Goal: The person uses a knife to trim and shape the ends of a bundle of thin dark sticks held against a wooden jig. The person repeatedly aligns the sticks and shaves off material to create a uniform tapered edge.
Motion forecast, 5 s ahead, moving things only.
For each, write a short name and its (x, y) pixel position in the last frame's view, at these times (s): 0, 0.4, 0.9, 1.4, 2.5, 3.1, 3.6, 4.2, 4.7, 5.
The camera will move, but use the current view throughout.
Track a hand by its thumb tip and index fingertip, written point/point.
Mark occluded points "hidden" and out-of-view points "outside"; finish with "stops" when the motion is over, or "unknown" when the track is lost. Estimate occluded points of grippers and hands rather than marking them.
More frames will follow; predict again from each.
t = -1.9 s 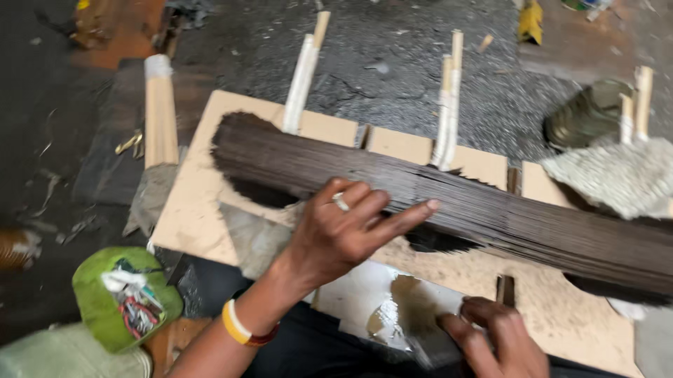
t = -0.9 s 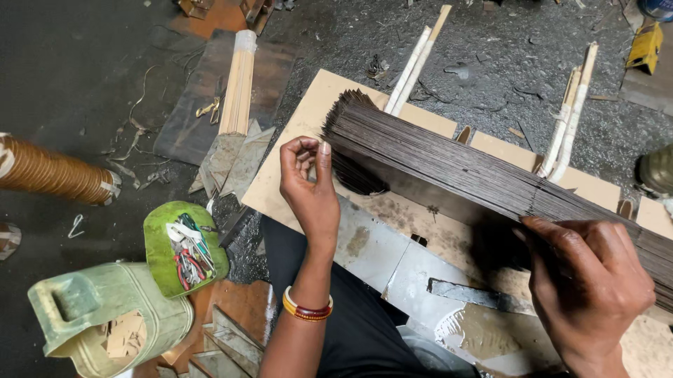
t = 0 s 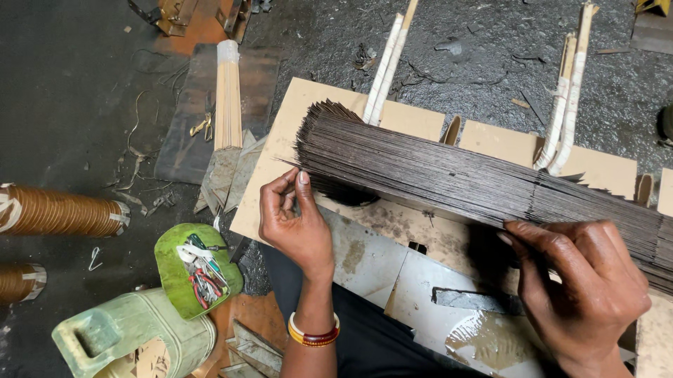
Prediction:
right hand: (523, 246)/(519, 225) (519, 246)/(520, 226) (520, 246)/(520, 223) (522, 247)/(519, 223) (520, 250)/(516, 224) (518, 246)/(518, 223) (520, 249)/(518, 225) (518, 248)/(515, 223) (515, 248)/(515, 225) (510, 241)/(513, 224)

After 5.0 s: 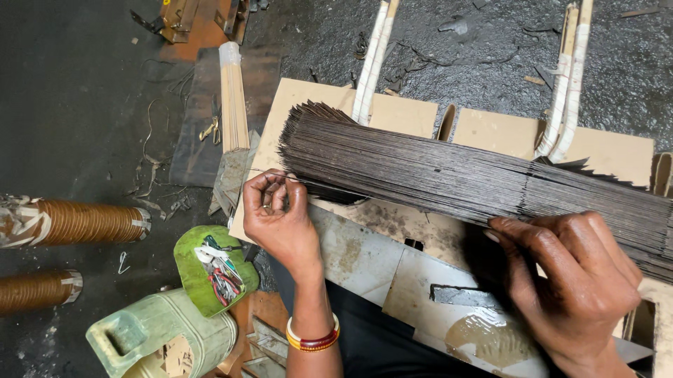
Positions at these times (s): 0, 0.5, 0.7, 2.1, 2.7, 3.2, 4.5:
thin dark steel sheet: (393, 201) (390, 201) (388, 200) (390, 189) (388, 193) (385, 191) (374, 194)
left hand: (295, 180)/(280, 177) (295, 185)/(280, 180) (297, 186)/(279, 179) (307, 187)/(293, 187) (308, 189)/(293, 189) (306, 180)/(292, 178) (336, 186)/(337, 196)
right hand: (505, 236)/(505, 219) (497, 232)/(499, 220) (490, 229)/(493, 218) (479, 219)/(485, 211) (487, 225)/(473, 213) (474, 227)/(465, 216) (471, 239)/(476, 229)

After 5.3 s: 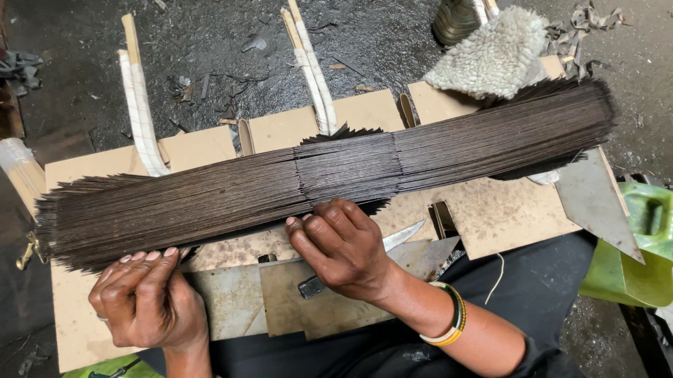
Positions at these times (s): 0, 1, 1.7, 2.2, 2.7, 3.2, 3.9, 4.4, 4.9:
knife with black taped handle: (384, 245) (384, 245) (348, 255) (442, 213) (489, 208) stops
thin dark steel sheet: (216, 237) (236, 228) (236, 222) (236, 222) (236, 222) (236, 222) (236, 222) (236, 222) hidden
oily trapezoid steel sheet: (342, 301) (342, 301) (342, 301) (353, 291) (364, 288) (373, 287) (378, 291) (424, 199) (413, 105)
left hand: (170, 253)/(174, 256) (182, 247)/(179, 238) (299, 325)/(265, 269) (322, 350)/(311, 269) (324, 341)/(322, 263) (349, 336)/(349, 263) (353, 331)/(343, 252) outside/(381, 266) (261, 264)/(232, 234)
right hand: (295, 226)/(294, 222) (323, 226)/(300, 211) (362, 283)/(337, 257) (456, 238)/(437, 210) (437, 292)/(436, 237) (439, 288)/(442, 233) (456, 293)/(466, 244) (431, 235)/(417, 211) (433, 203)/(434, 191)

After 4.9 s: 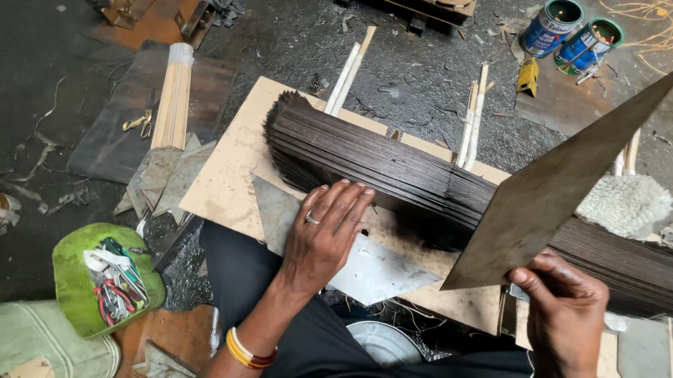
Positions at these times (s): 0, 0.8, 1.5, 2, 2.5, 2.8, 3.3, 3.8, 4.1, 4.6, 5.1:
oily trapezoid steel sheet: (542, 194) (437, 103) (370, 119) (348, 167) (351, 181) (354, 183) (357, 192) (358, 192) (368, 195) stops
rust-streaked trapezoid steel sheet: (347, 260) (347, 260) (347, 260) (347, 260) (347, 260) (347, 260) (347, 260) (347, 260) (342, 253) (356, 259) (369, 252)
left hand: (365, 229)/(372, 192) (346, 209)/(359, 187) (346, 211)/(359, 188) (344, 207)/(358, 198) (322, 162)/(326, 151) (317, 169)/(326, 162) (325, 177)/(327, 170) (325, 174)/(329, 170) (340, 297)/(358, 224) (354, 302)/(368, 224) (371, 276)/(414, 259)
right hand: (513, 275)/(520, 266) (464, 189)/(470, 182) (439, 189)/(443, 175) (447, 218)/(428, 186) (435, 210)/(436, 197) (438, 215)/(427, 200) (434, 226)/(425, 203) (425, 218)/(426, 212) (384, 285)/(398, 244) (387, 294)/(382, 258) (530, 320)/(544, 291)

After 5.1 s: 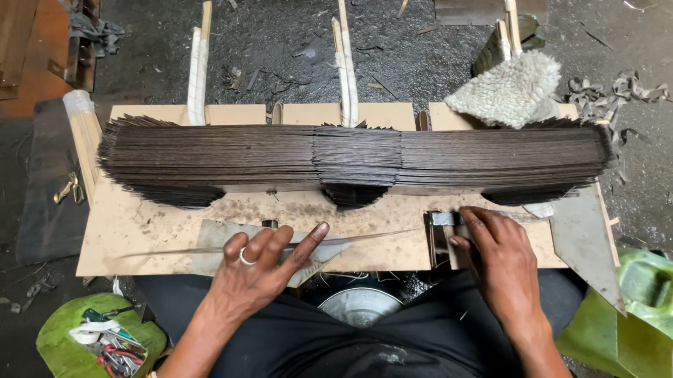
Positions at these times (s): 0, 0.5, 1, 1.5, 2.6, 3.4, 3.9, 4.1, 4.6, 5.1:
knife with black taped handle: (484, 217) (473, 225) (515, 184) (443, 188) (500, 225) (394, 168) (439, 205) (440, 215) (442, 232) (504, 224)
rust-streaked trapezoid steel sheet: (268, 247) (209, 234) (86, 238) (107, 222) (134, 237) (130, 228) (141, 154) (254, 78) (494, 119) (503, 165)
left hand: (296, 262)/(322, 232) (222, 242)/(237, 209) (77, 276)/(77, 293) (111, 273)/(96, 293) (142, 281)/(120, 281) (151, 274)/(115, 279) (172, 229)/(141, 215) (252, 183)/(229, 161) (446, 168)/(458, 143) (458, 184)/(480, 169)
right hand: (459, 242)/(462, 210) (475, 244)/(464, 215) (522, 184)/(535, 180) (455, 193)/(469, 168) (542, 219)/(521, 224) (394, 185)/(404, 159) (452, 198)/(460, 189) (459, 218)/(472, 213) (452, 232)/(464, 229) (521, 228)/(534, 227)

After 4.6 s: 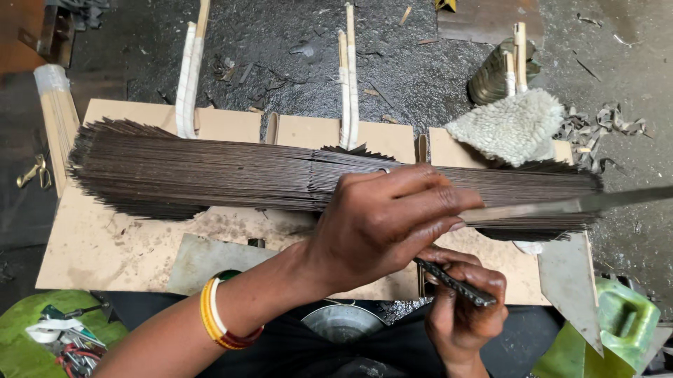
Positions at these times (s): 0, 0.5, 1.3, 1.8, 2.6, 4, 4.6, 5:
knife with black taped handle: (436, 272) (494, 266) outside (666, 262) (620, 295) (613, 303) outside (515, 274)
rust-streaked trapezoid steel sheet: (526, 208) (477, 220) (484, 224) (490, 225) (491, 226) (486, 226) (488, 228) (490, 230)
left hand: (452, 219)/(468, 198) (458, 226)/(482, 214) (462, 222)/(482, 216) (463, 223)/(488, 216) (474, 226)/(477, 223) (480, 235)/(481, 232) (477, 229)/(482, 230) (484, 247)/(486, 228)
right hand: (446, 271)/(459, 270) (513, 271)/(527, 271) outside outside (650, 293)/(667, 304) (641, 304)/(658, 313) outside (460, 285)/(463, 263)

